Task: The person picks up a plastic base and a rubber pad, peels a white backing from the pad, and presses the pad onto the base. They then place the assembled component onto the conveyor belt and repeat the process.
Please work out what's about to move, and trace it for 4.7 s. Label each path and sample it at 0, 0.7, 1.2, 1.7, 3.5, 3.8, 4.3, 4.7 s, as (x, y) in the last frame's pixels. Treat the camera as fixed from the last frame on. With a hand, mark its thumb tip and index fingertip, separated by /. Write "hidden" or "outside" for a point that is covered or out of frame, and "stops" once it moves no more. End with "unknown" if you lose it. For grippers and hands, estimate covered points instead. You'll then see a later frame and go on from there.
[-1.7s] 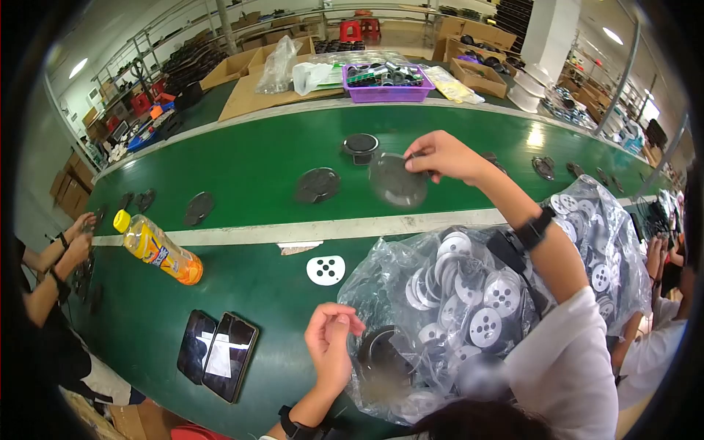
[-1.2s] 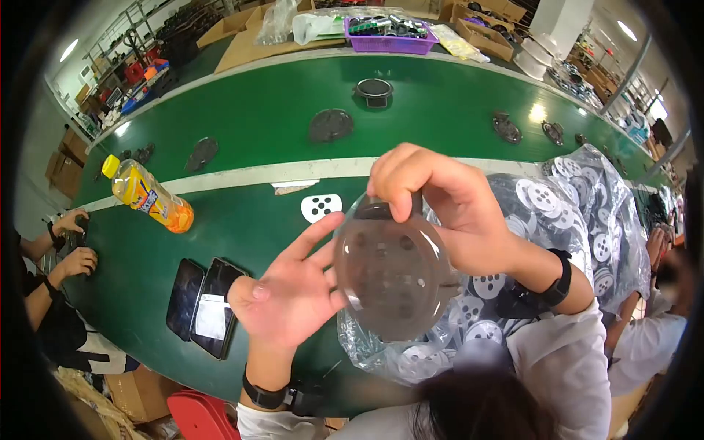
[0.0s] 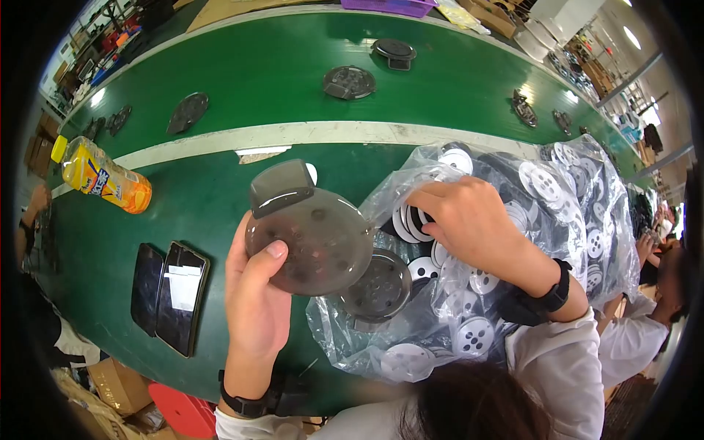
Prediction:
translucent gray plastic base: (309, 239) (332, 271) (320, 267) stops
round black rubber pad: hidden (411, 236) (391, 272) (395, 307) hidden (374, 285) (382, 286) (387, 281)
white perforated backing paper: hidden hidden (391, 272) (397, 308) hidden (378, 283) (383, 281) (389, 279)
left hand: (278, 245)/(285, 198) (327, 257)/(309, 240) (364, 296)/(378, 256) (389, 318)/(386, 298) (399, 335)/(375, 315) (395, 318)/(384, 316) (392, 322)/(387, 320) (392, 327)/(393, 312)
right hand: (433, 222)/(429, 209) (436, 227)/(437, 218) (439, 286)/(437, 286) (421, 283)/(420, 274) (413, 333)/(419, 319) (414, 313)/(423, 302) (411, 321)/(412, 310) (407, 322)/(408, 312)

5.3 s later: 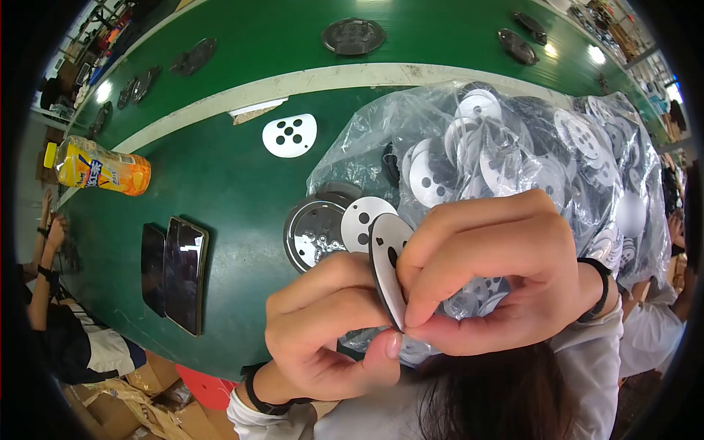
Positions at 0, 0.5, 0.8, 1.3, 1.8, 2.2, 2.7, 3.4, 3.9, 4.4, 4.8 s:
translucent gray plastic base: (320, 230) (320, 230) (320, 230) (320, 230) (320, 230) (320, 230) (320, 230) (320, 230) (320, 230) (323, 233) (278, 230)
round black rubber pad: (388, 271) (385, 264) (386, 266) (384, 263) (386, 259) (322, 241) (241, 206) (276, 165) (410, 274) (431, 108) (448, 116)
white perforated backing paper: (392, 266) (388, 260) (390, 263) (391, 256) (393, 254) (354, 208) (411, 67) (354, 114) (331, 135) stops
left hand: (400, 327)/(401, 311) (400, 314)/(406, 301) (399, 315)/(405, 302) (398, 315)/(397, 304) (406, 313)/(398, 308) (313, 282)/(300, 287) (233, 248)/(234, 267) (243, 227)/(264, 231) (322, 257)/(319, 256) (326, 275)/(301, 184) (310, 276)/(243, 151)
right hand: (420, 322)/(420, 311) (426, 309)/(427, 298) (429, 309)/(427, 300) (424, 320)/(420, 300) (423, 305)/(424, 296) (469, 93)/(481, 77) (356, 18)/(380, 60) (342, 64)/(327, 92) (415, 213)/(421, 244) (472, 113)/(463, 109) (482, 93)/(466, 101)

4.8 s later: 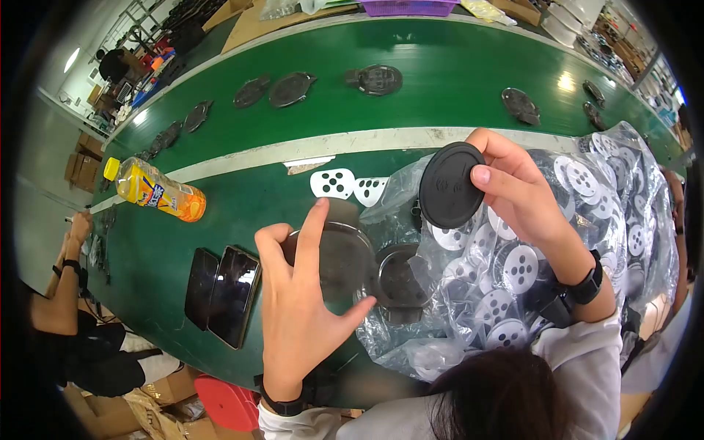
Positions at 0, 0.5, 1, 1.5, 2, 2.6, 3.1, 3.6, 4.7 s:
translucent gray plastic base: (336, 260) (359, 273) (368, 239) (380, 251) (358, 248) (371, 243) (409, 257) (431, 286) (451, 285)
round black rubber pad: (452, 185) (457, 217) (459, 235) (505, 181) (475, 208) (450, 257) (438, 298) (437, 335) hidden
left hand: (353, 296)/(316, 203) (310, 288)/(367, 208) (354, 268)/(349, 220) (367, 289)/(350, 223) (355, 276)/(334, 227) (340, 263)/(341, 235) (386, 301)/(388, 267) (393, 319)/(393, 294) (420, 320)/(417, 294)
right hand: (473, 168)/(465, 173) (481, 189)/(465, 194) (472, 202)/(454, 213) (503, 180)/(478, 184) (476, 226)/(465, 193) (443, 282)/(457, 240) (446, 294)/(435, 294) (458, 334)/(451, 332) (459, 318)/(443, 312)

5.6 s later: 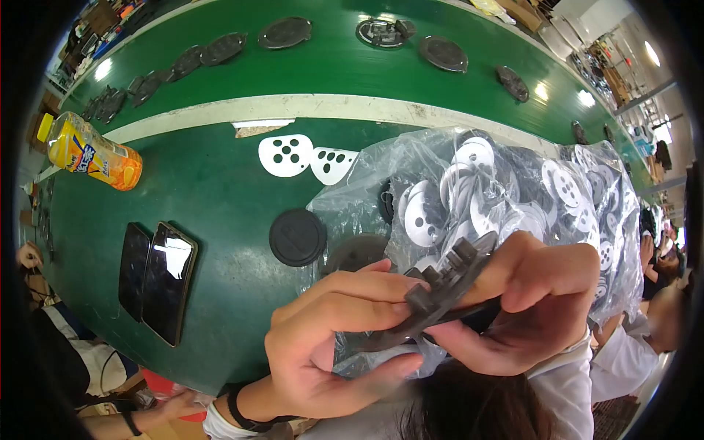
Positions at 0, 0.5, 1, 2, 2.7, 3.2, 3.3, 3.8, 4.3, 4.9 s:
translucent gray plastic base: (432, 297) (409, 287) (427, 339) (438, 359) (405, 316) (401, 297) (404, 293) (388, 282) (422, 321) (445, 321)
round black rubber pad: (468, 317) (436, 315) hidden hidden (409, 352) (409, 337) (406, 333) (425, 330) (426, 387) (415, 389)
left hand: (406, 346)/(394, 320) (381, 329)/(364, 314) (419, 376)/(395, 316) (432, 403)/(407, 379) (387, 376)/(388, 295) (376, 341)/(380, 278) (355, 354)/(367, 273) (324, 361)/(349, 262) (332, 406)/(389, 321) (390, 401)/(396, 372)
right hand: (431, 335)/(501, 306) (414, 322)/(465, 272) (460, 374)/(455, 385) (466, 389)/(475, 383) (434, 351)/(460, 347) (428, 360)/(453, 330) (435, 350)/(461, 317) (442, 334)/(478, 296) (473, 379)/(447, 379) (490, 359)/(466, 360)

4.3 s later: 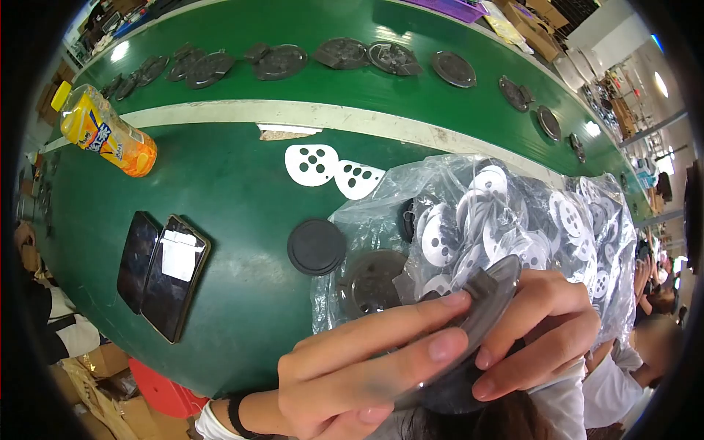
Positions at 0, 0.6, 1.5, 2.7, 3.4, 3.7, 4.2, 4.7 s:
translucent gray plastic base: (468, 330) (479, 331) (451, 337) (424, 363) (429, 377) (435, 365) (432, 366) (422, 362)
round black rubber pad: (456, 390) (447, 393) (433, 397) (401, 397) (392, 410) (388, 415) (408, 415) (413, 409)
left hand: (384, 410)/(436, 331) (426, 405)/(439, 376) (394, 391)/(377, 356) (288, 338)/(370, 335) (363, 373)/(354, 347) (379, 392)/(381, 341) (369, 415)/(363, 331) (370, 389)/(353, 327)
right hand: (497, 383)/(476, 382) (516, 363)/(491, 366) (467, 421)/(475, 415) (449, 432)/(431, 424) (438, 435)/(422, 425) (440, 436)/(417, 421) (464, 412)/(448, 409) (470, 395)/(456, 398)

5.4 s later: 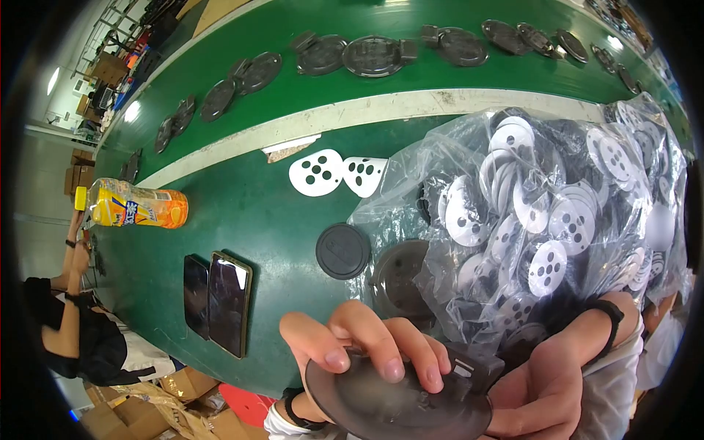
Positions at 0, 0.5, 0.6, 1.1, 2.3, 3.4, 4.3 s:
translucent gray plastic base: (398, 401) (400, 397) (401, 397) (401, 384) (397, 308) (396, 291) (405, 331)
round black rubber pad: hidden hidden hidden (403, 422) (398, 314) (397, 295) (409, 341)
left hand: (335, 405)/(333, 374) (332, 403)/(330, 351) (338, 402)/(331, 346) (318, 357)/(327, 333) (336, 346)/(348, 261) (373, 331)/(344, 263) (387, 343)/(358, 322)
right hand: (454, 430)/(440, 438) (456, 434)/(439, 437) (455, 435)/(438, 437) (463, 423)/(441, 434) (450, 299)/(438, 276) (429, 321)/(415, 273) (450, 305)/(450, 291)

